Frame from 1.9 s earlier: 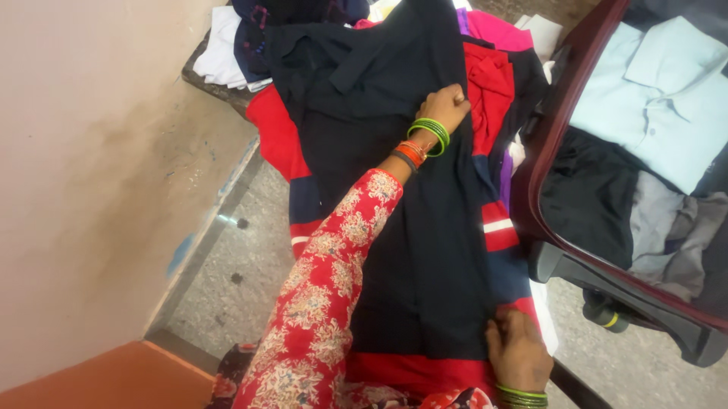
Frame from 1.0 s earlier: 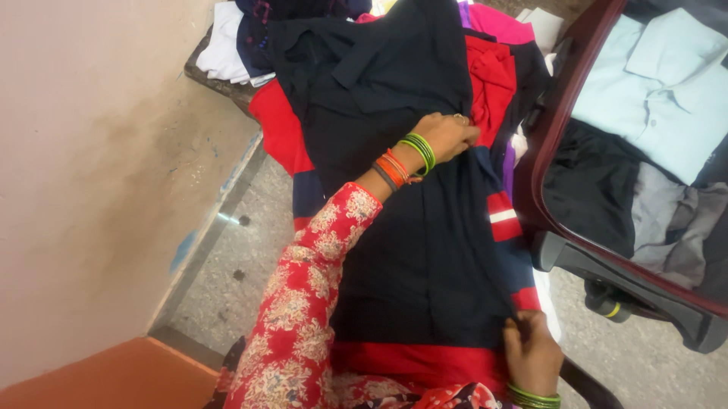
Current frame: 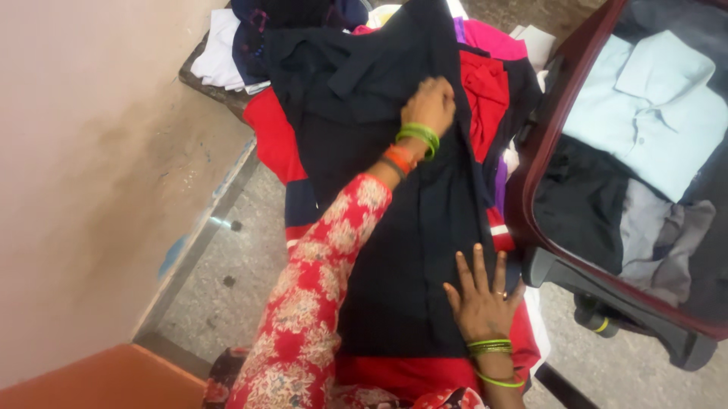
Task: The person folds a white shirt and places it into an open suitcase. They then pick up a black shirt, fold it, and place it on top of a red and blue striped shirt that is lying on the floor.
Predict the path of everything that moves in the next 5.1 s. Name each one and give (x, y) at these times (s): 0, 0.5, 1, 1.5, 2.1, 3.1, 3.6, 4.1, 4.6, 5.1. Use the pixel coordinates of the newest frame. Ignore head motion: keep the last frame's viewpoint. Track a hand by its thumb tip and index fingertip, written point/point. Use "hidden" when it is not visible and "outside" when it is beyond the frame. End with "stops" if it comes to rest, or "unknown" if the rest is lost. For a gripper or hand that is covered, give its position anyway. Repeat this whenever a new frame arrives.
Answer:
left hand: (450, 99)/(447, 96) (460, 57)/(455, 54) (461, 79)/(459, 53) (405, 108)/(405, 99) (339, 162)/(333, 137) (291, 75)/(285, 79) (244, 78)/(262, 69) (248, 72)/(268, 68) (415, 78)/(403, 57) (402, 133)/(395, 93)
right hand: (446, 283)/(460, 251) (442, 289)/(456, 256) (442, 289)/(456, 258) (447, 288)/(461, 257) (338, 371)/(313, 328) (326, 359)/(329, 320) (343, 353)/(338, 329) (347, 346)/(339, 330) (347, 345)/(338, 330) (359, 341)/(355, 336)

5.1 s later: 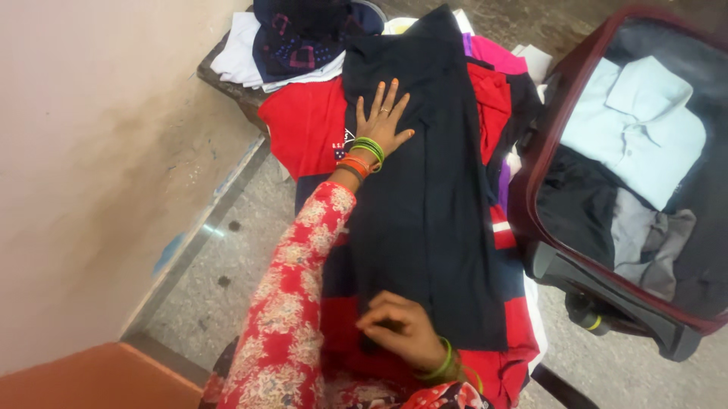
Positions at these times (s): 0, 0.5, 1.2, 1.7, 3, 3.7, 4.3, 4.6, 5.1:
left hand: (411, 134)/(406, 95) (403, 115)/(401, 94) (337, 65)/(342, 66) (404, 91)/(405, 83) (363, 101)/(352, 107) (411, 331)/(428, 313) (413, 306)/(419, 306) (417, 305)/(427, 312) (428, 292)/(442, 294)
right hand: (369, 332)/(365, 326) (398, 323)/(380, 308) (403, 330)/(382, 291) (439, 333)/(430, 294) (369, 367)/(357, 354) (448, 325)/(452, 288) (475, 333)/(468, 307) (495, 318)/(500, 307) (509, 325)/(517, 300)

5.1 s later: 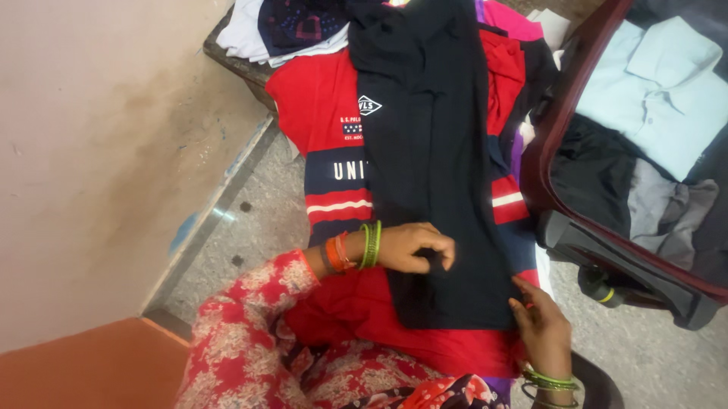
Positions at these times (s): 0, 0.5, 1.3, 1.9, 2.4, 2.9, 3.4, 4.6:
left hand: (430, 267)/(443, 269) (444, 288)/(477, 279) (507, 194)/(514, 189) (403, 215)/(409, 206) (383, 266)/(384, 259) (383, 259)/(408, 232) (427, 104)/(425, 93) (283, 52)/(255, 41)
right hand: (511, 301)/(519, 277) (500, 284)/(517, 271) (520, 285)/(525, 271) (433, 316)/(436, 287) (417, 330)/(410, 313) (385, 306)/(390, 255) (366, 264)/(375, 224) (370, 264)/(378, 225)

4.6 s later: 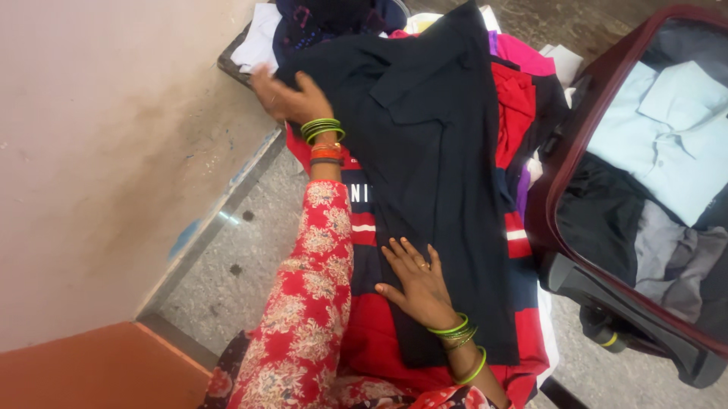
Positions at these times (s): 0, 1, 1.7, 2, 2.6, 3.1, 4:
left hand: (301, 76)/(274, 67) (361, 46)/(349, 26) (403, 39)/(405, 33) (408, 41)/(407, 38) (434, 106)/(436, 83) (299, 103)/(276, 95) (400, 53)/(390, 56)

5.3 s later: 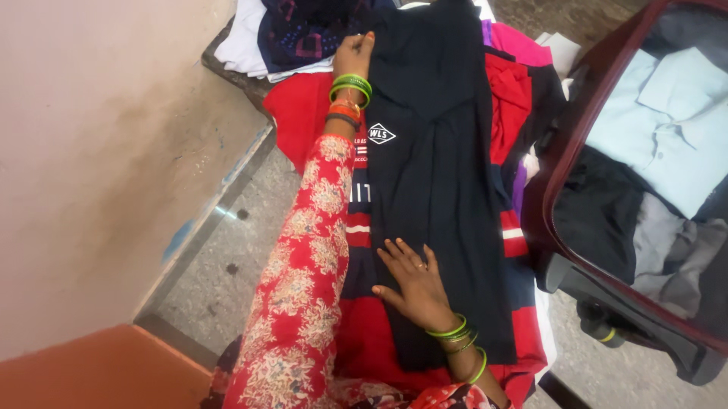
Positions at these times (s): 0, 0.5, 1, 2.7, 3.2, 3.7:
left hand: (372, 31)/(363, 35) (369, 8)/(359, 7) (417, 90)/(415, 50) unknown

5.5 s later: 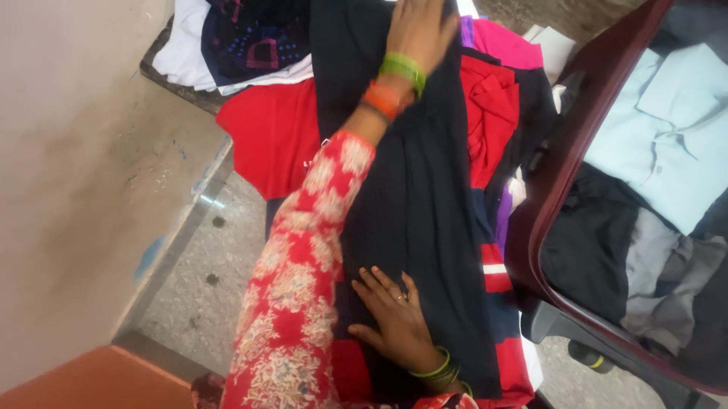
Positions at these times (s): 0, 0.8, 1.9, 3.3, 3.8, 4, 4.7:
black shirt: (407, 193) (413, 210) (412, 200) stops
left hand: (458, 35)/outside (415, 185)/(431, 156) (420, 333)/(447, 320) (387, 407)/(394, 380) (414, 368)/(421, 352) (409, 361)/(411, 350) (413, 398)/(415, 369)
right hand: (352, 330)/(358, 283) (356, 347)/(358, 302) (446, 374)/(448, 342) (441, 382)/(440, 353) (430, 374)/(431, 352) (437, 369)/(435, 358) (426, 400)/(427, 370)

